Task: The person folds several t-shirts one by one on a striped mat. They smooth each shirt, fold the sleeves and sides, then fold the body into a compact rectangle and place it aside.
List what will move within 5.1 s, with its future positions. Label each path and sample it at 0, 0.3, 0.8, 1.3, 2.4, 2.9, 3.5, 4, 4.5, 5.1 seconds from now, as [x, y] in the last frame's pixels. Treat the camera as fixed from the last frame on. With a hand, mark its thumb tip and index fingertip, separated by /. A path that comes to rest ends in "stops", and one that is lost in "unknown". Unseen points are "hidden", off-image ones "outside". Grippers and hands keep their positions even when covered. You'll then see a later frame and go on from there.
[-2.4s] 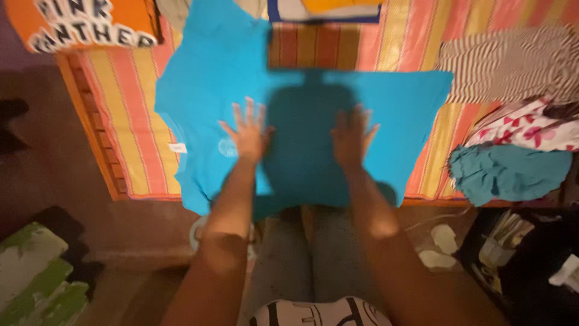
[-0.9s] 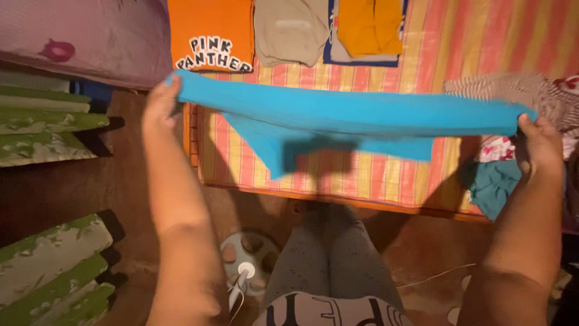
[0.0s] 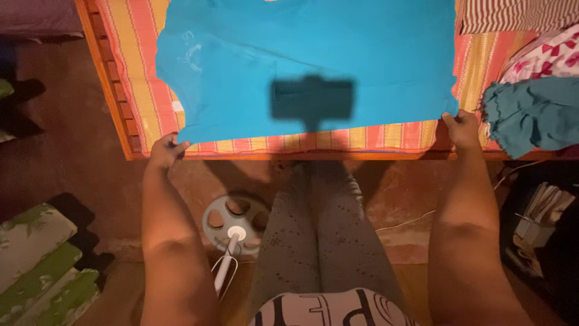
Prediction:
bright blue t-shirt: [308, 63] [309, 69] [306, 87] [297, 71] [296, 61] [306, 60] [296, 62] [298, 63] [299, 60] [305, 54]
left hand: [188, 142]/[185, 141] [189, 141]/[189, 146] [186, 134]/[178, 137] [194, 105]/[186, 97] [213, 84]/[189, 80] [223, 109]/[190, 110] [206, 65]/[201, 60] [211, 110]/[214, 116] [222, 121]/[203, 88] outside
right hand: [440, 110]/[441, 114] [441, 106]/[441, 113] [435, 119]/[443, 121] [413, 92]/[412, 74] [408, 86]/[427, 75] [385, 90]/[420, 74] [256, 75]/[260, 69] [274, 111]/[269, 110] [276, 110]/[271, 89] outside

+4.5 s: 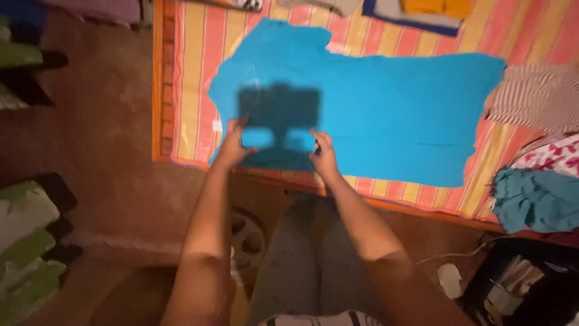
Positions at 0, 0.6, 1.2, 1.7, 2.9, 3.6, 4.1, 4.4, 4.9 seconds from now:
bright blue t-shirt: [348, 113] [357, 110] [355, 113] [347, 126] [359, 132] [359, 135] [349, 124] [350, 126] [353, 121]
left hand: [256, 153]/[247, 117] [278, 29]/[261, 15] [262, 91]/[259, 82] [257, 117]/[244, 111] [240, 83]/[224, 77] [290, 140]/[290, 122] [267, 147]/[267, 138] [252, 108]/[251, 110] [259, 102]/[248, 98]
right hand: [312, 153]/[313, 132] [463, 75]/[475, 53] [464, 111]/[474, 110] [459, 127]/[476, 125] [417, 123]/[444, 109] [405, 137]/[401, 138] [315, 144]/[315, 131] [316, 107]/[321, 105] [322, 98]/[327, 96]

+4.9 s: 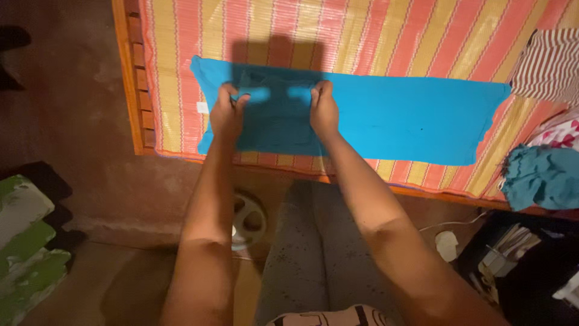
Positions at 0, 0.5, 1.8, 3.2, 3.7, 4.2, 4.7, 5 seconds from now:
bright blue t-shirt: [348, 116] [348, 116] [348, 129] [282, 123] [263, 120] [264, 121] [269, 128] [273, 123]
left hand: [243, 96]/[231, 92] [235, 108]/[222, 103] [279, 123]/[268, 88] [233, 129]/[229, 113] [207, 124]/[200, 111] [224, 154]/[202, 111] [229, 128]/[201, 105] [270, 117]/[252, 93]
right hand: [314, 90]/[320, 87] [316, 93]/[316, 94] [383, 108]/[383, 96] [295, 151]/[301, 122] [284, 166]/[280, 126] [301, 166]/[292, 154] [324, 126]/[324, 122] [334, 99]/[336, 93]

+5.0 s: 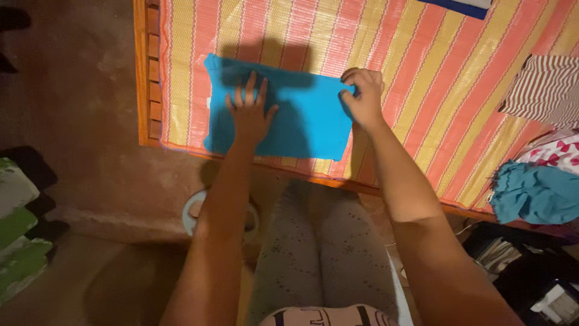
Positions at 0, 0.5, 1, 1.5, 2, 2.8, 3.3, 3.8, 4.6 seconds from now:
bright blue t-shirt: [280, 112] [287, 109] [290, 111] [287, 119] [290, 118] [311, 123] [322, 98] [318, 105] [306, 105]
left hand: [278, 106]/[262, 80] [285, 112]/[252, 67] [282, 105]/[260, 72] [305, 152]/[306, 146] [312, 151]/[303, 132] [250, 83]/[270, 76] [281, 129]/[276, 125] [291, 135]/[283, 121] [281, 117]/[263, 110]
right hand: [344, 93]/[346, 87] [351, 86]/[358, 73] [346, 140]/[361, 129] [336, 161]/[347, 153] [345, 154]/[350, 148] [316, 219]/[306, 213] [360, 157]/[366, 148] [358, 146]/[366, 142] [336, 106]/[350, 102]

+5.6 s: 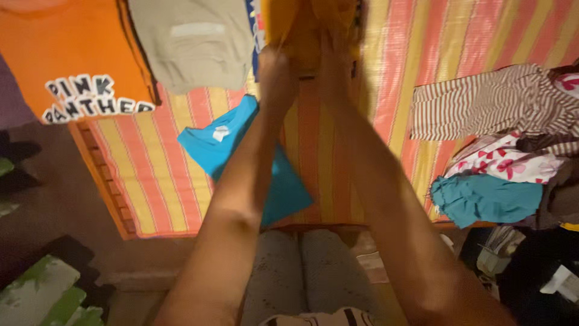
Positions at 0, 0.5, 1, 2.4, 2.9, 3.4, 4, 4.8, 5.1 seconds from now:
bright blue t-shirt: [262, 168] [262, 168] [232, 164] [308, 5] [312, 1] [314, 5] [308, 37] stops
brown printed t-shirt: [561, 197] [561, 197] [561, 197] [561, 197] [561, 197] [561, 197] [561, 197] outside outside
left hand: [290, 65]/[290, 51] [266, 102]/[264, 90] [232, 196]/[212, 194] [270, 24]/[262, 2] [273, 5]/outside [258, 29]/[251, 7] [361, 227]/[365, 224] [497, 268]/[522, 246] [543, 283]/[545, 259]
right hand: [335, 76]/[344, 58] [348, 88]/[363, 70] [270, 182]/[287, 164] [343, 21]/[358, 4] [369, 16]/[367, 4] [356, 59]/[367, 42] [401, 220]/[412, 215] [567, 220]/[574, 211] [538, 316]/[572, 313]

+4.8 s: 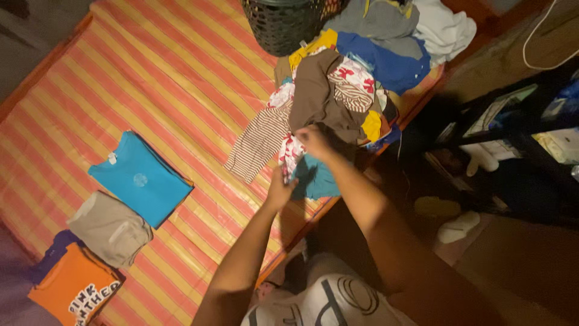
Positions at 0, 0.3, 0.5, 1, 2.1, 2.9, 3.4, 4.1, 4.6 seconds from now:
brown printed t-shirt: [321, 100] [316, 143] [294, 187] [214, 284] [163, 319] [160, 321] [148, 314] [173, 301] [139, 316]
left hand: [295, 181]/[284, 164] [282, 168]/[276, 161] [251, 183]/[255, 175] [197, 279]/[213, 265] outside outside outside outside outside
right hand: [295, 139]/[298, 134] [280, 181]/[275, 168] [300, 174]/[298, 172] [230, 261]/[225, 262] [235, 209]/[230, 209] [239, 177]/[229, 174] [240, 179]/[230, 166] [254, 175]/[244, 169] [252, 166]/[244, 162]

